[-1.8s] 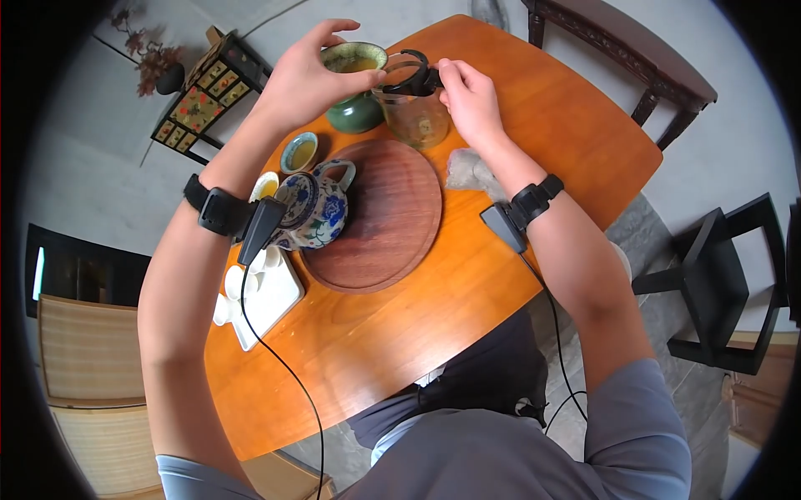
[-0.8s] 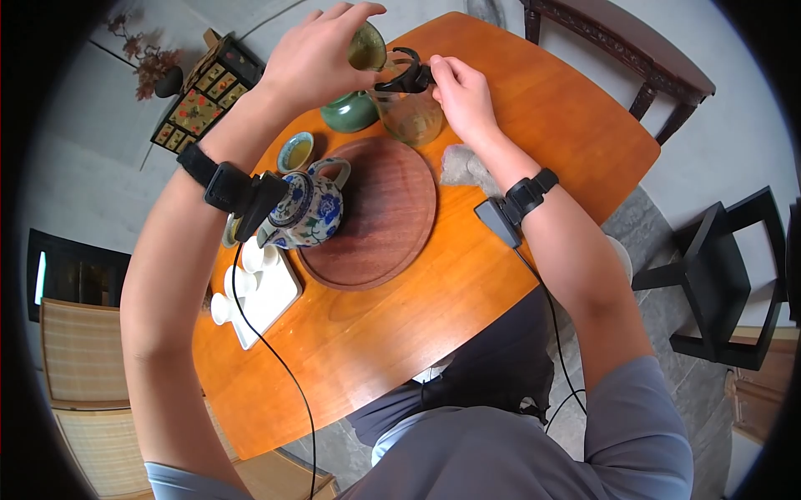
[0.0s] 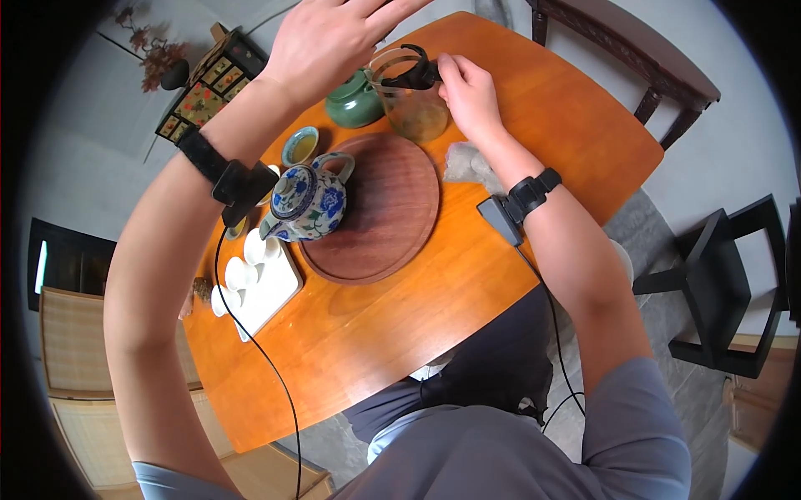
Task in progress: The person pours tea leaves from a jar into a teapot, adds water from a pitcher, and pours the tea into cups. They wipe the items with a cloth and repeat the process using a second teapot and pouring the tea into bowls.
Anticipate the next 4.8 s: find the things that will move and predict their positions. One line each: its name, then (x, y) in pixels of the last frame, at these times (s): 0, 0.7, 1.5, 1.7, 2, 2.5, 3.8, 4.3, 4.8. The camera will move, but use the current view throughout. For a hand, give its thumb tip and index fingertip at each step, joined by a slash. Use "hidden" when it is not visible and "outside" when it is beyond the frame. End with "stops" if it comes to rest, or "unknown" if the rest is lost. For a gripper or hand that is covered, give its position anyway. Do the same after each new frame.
green glazed tea bowl: (378, 33) (384, 21) (370, 35) (359, 45) (269, 81) (181, 232) hidden (209, 260) (209, 260)
grey glazed tea bowl: (235, 227) (235, 227) (235, 227) (235, 227) (235, 227) (235, 227) (235, 227) (230, 212) (232, 160)
left hand: (375, 32)/outside (382, 42)/outside (385, 51)/outside (363, 41)/(334, 6) (259, 61)/(270, 45) (185, 223)/(169, 203) (234, 235)/(223, 208) (243, 221)/(222, 189) (250, 170)/(224, 129)

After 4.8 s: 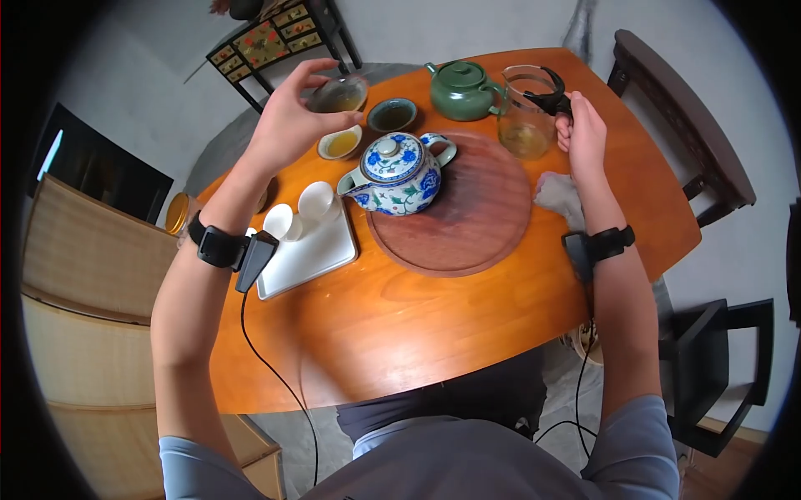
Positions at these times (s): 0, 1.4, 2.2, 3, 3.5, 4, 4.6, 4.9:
grey glazed tea bowl: (339, 99) (528, 56) (594, 38) (535, 32) (499, 32) (301, 122) (298, 160) (296, 160)
left hand: (357, 117)/(336, 63) (532, 78)/(542, 28) (563, 63)/(604, 50) (564, 66)/(607, 49) (514, 53)/outside (315, 130)/(301, 96) (306, 178)/(300, 138) (303, 182)/(306, 141)

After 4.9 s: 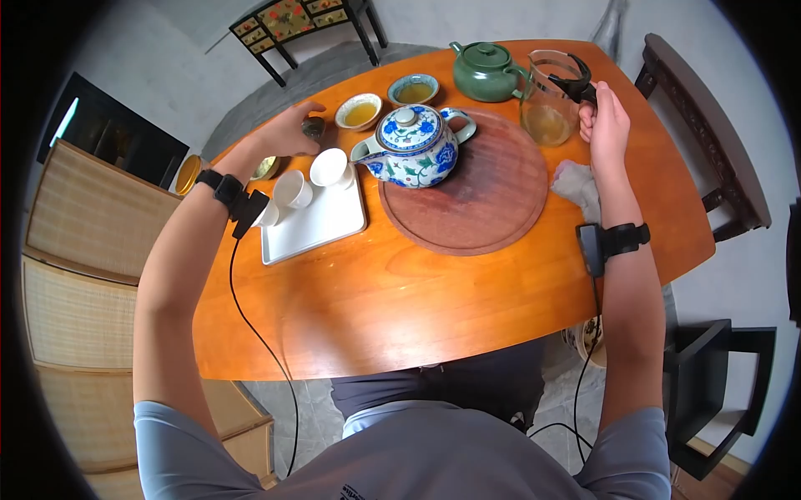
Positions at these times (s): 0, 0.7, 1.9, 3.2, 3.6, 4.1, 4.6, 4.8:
cream glazed tea bowl: (359, 112) (363, 109) (496, 23) (597, 53) (627, 35) (630, 46) (598, 55) (563, 33)
left hand: (317, 150)/(324, 110) (370, 128)/(367, 83) (522, 44)/outside (595, 50)/(640, 43) (598, 48)/(650, 46) (590, 54)/(647, 53) (576, 55)/(629, 31) (565, 53)/outside
right hand: (601, 84)/(581, 83) (600, 83)/(581, 82) (597, 81)/(584, 110) stops

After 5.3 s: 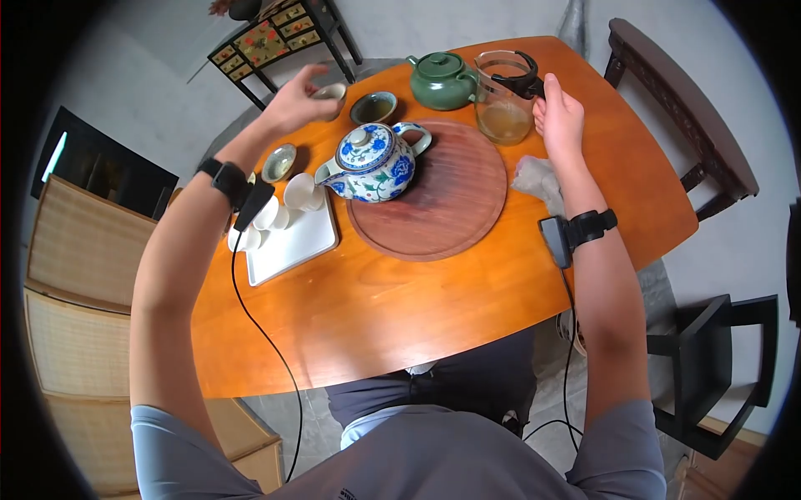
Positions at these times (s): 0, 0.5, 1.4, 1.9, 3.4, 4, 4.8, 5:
cream glazed tea bowl: (328, 99) (324, 130) stops
blue glazed tea bowl: (373, 109) (373, 109) (377, 105) (362, 86) (493, 31) (538, 13) (541, 14) (544, 15)
left hand: (339, 101)/(329, 68) (334, 144)/(328, 107) (384, 125)/(383, 88) (370, 102)/(362, 60) (482, 53)/(509, 3) (530, 34)/(578, 12) (534, 31)/(585, 14) (535, 31)/(586, 14)

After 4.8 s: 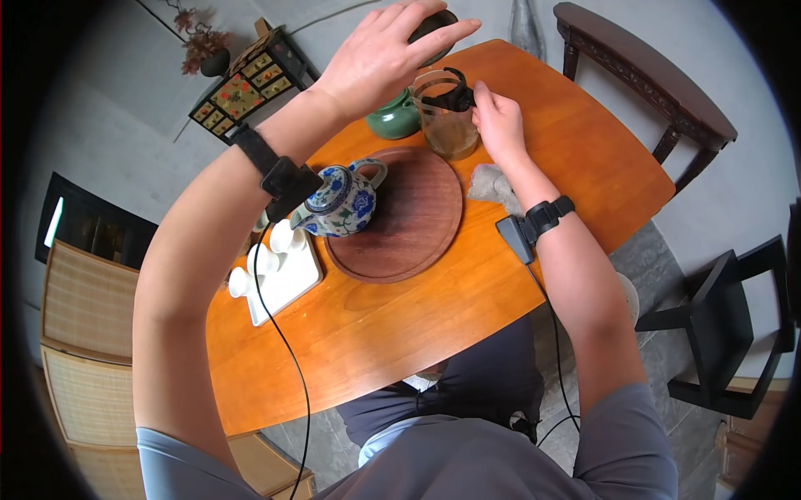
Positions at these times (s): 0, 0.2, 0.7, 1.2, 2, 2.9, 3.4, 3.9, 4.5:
blue glazed tea bowl: (433, 35) (435, 35) (444, 53) (432, 53) (332, 129) (339, 144) stops
glass pitcher with black handle: (446, 115) (446, 115) (447, 115) (448, 115) (450, 115) (448, 116) (447, 115) (453, 114) (475, 111)
left hand: (436, 52)/(475, 19) (437, 52)/(476, 19) (429, 69)/(470, 41) (436, 69)/(460, 32) (338, 140)/(326, 105) (345, 157)/(339, 123) (319, 135)/(314, 116) (296, 257)/(291, 289) (344, 308)/(338, 275)
right hand: (476, 84)/(473, 116) (476, 83)/(473, 116) (475, 83)/(471, 115) (475, 84)/(472, 115) (481, 83)/(484, 115) (477, 85)/(478, 117) (478, 81)/(481, 116) (480, 82)/(478, 114) (509, 75)/(503, 107)

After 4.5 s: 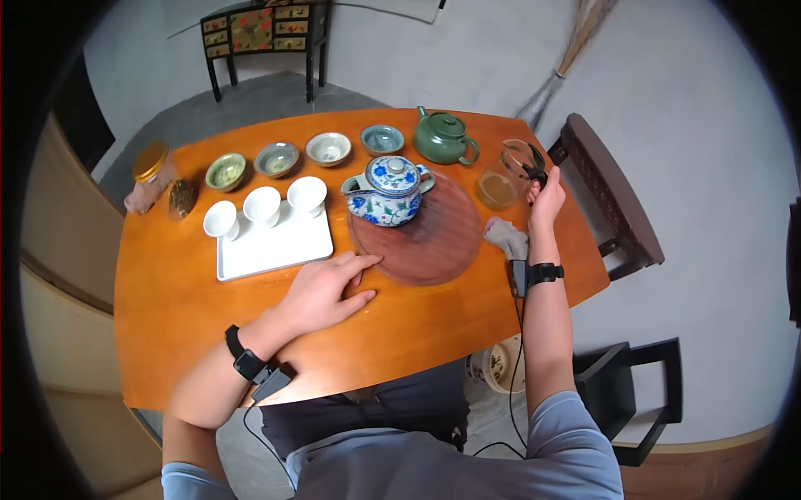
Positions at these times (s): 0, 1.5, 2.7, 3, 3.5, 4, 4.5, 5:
glass pitcher with black handle: (508, 174) (508, 175) (512, 181) (537, 173) (530, 180) (523, 173) (530, 186) (541, 185)
grey cloth: (506, 237) (546, 182) (541, 187) (544, 204) (510, 216) (511, 212) (540, 209) (506, 217)
left hand: (369, 295)/(378, 260) (464, 289)/(475, 274) (533, 190)/(521, 200) (527, 150)/(523, 191) (520, 144)/(503, 182) (508, 135)/(500, 170) (524, 147)/(507, 180) (523, 138)/(515, 179)
right hand: (554, 166)/(536, 184) (569, 171)/(552, 166) (552, 171)/(529, 159) (554, 170)/(530, 157) (512, 177)/(493, 176) (509, 182)/(491, 195) (563, 172)/(542, 153) (522, 176)/(485, 187)

